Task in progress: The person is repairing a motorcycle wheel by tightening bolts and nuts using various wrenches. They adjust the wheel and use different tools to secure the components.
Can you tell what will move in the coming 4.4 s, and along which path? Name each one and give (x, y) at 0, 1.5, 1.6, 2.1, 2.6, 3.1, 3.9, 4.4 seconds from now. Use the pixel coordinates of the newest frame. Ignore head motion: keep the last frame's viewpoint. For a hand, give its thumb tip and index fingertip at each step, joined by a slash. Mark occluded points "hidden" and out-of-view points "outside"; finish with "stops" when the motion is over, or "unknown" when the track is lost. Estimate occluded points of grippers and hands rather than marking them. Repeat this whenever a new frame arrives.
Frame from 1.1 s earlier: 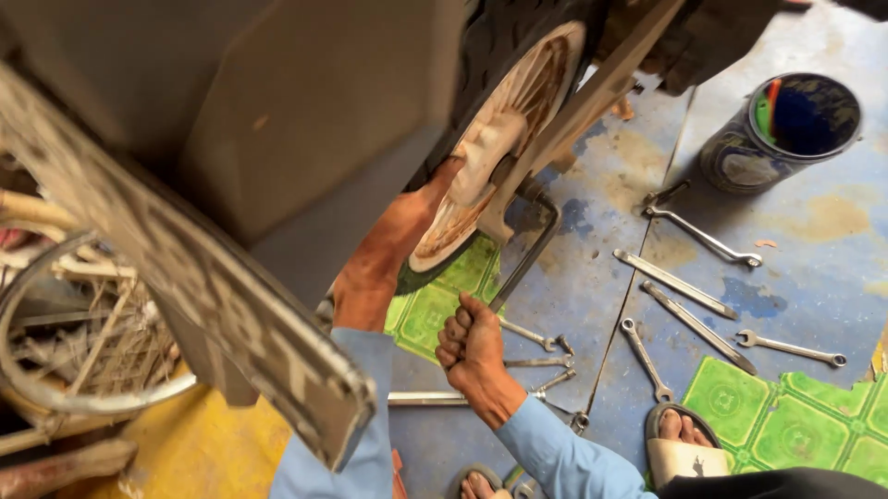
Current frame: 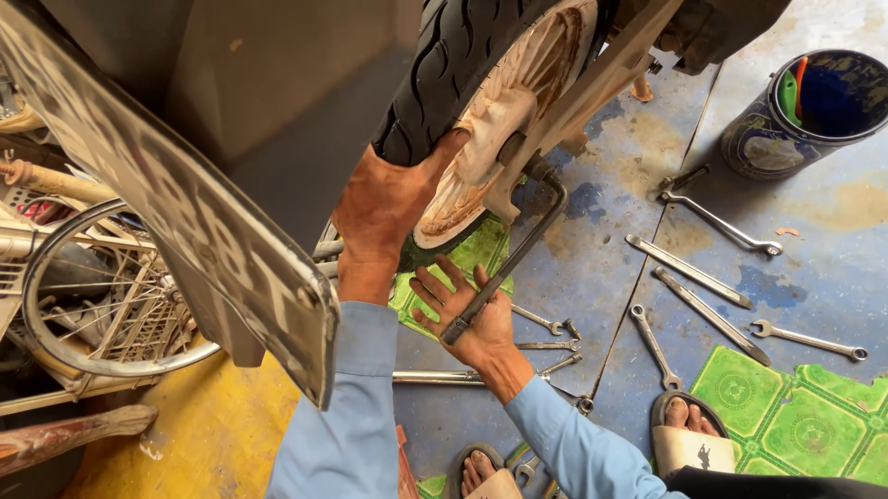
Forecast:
L-shaped socket wrench: (513, 261) (511, 255) (509, 254) (508, 254) (515, 245) (523, 243) (528, 242) (527, 236)
long chrome metal pipe: (451, 377) (451, 377) (451, 377) (451, 377) (451, 377) (480, 378) (594, 318) (583, 127)
left hand: (461, 146)/(396, 129) (431, 198)/(351, 153) (433, 196)/(350, 154) (433, 245)/(362, 235) (479, 294)/(461, 314) (487, 291)/(458, 326) (487, 277)/(465, 328) (487, 276)/(470, 324)
right hand: (485, 263)/(439, 253) (470, 262)/(431, 267) (470, 262)/(431, 267) (474, 260)/(432, 253) (474, 260)/(439, 261) (461, 390)/(450, 362) (561, 298)/(571, 298) (536, 104)/(568, 108)

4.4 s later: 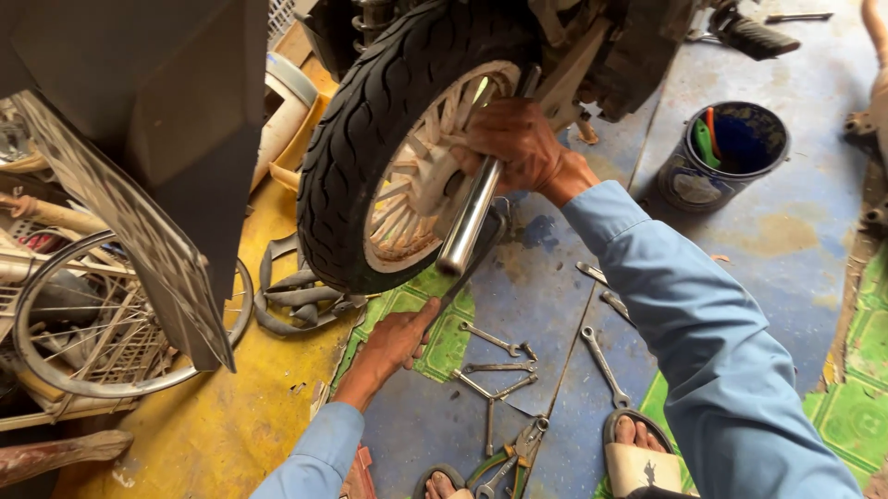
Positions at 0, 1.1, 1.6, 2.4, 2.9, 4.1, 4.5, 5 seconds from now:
long chrome metal pipe: (490, 169) (450, 138) (444, 148) (442, 140) (445, 136) (475, 133) (459, 156) (624, 207)
left hand: (436, 299)/(424, 345) (441, 306)/(428, 349) (446, 309)/(430, 344) stops
right hand: (461, 151)/(488, 154) (485, 124)/(478, 92) (480, 137)/(477, 86) (472, 126)/(485, 69) (474, 118)/(486, 66) (469, 134)/(465, 104) (448, 146)/(438, 133) (572, 223)/(584, 199)

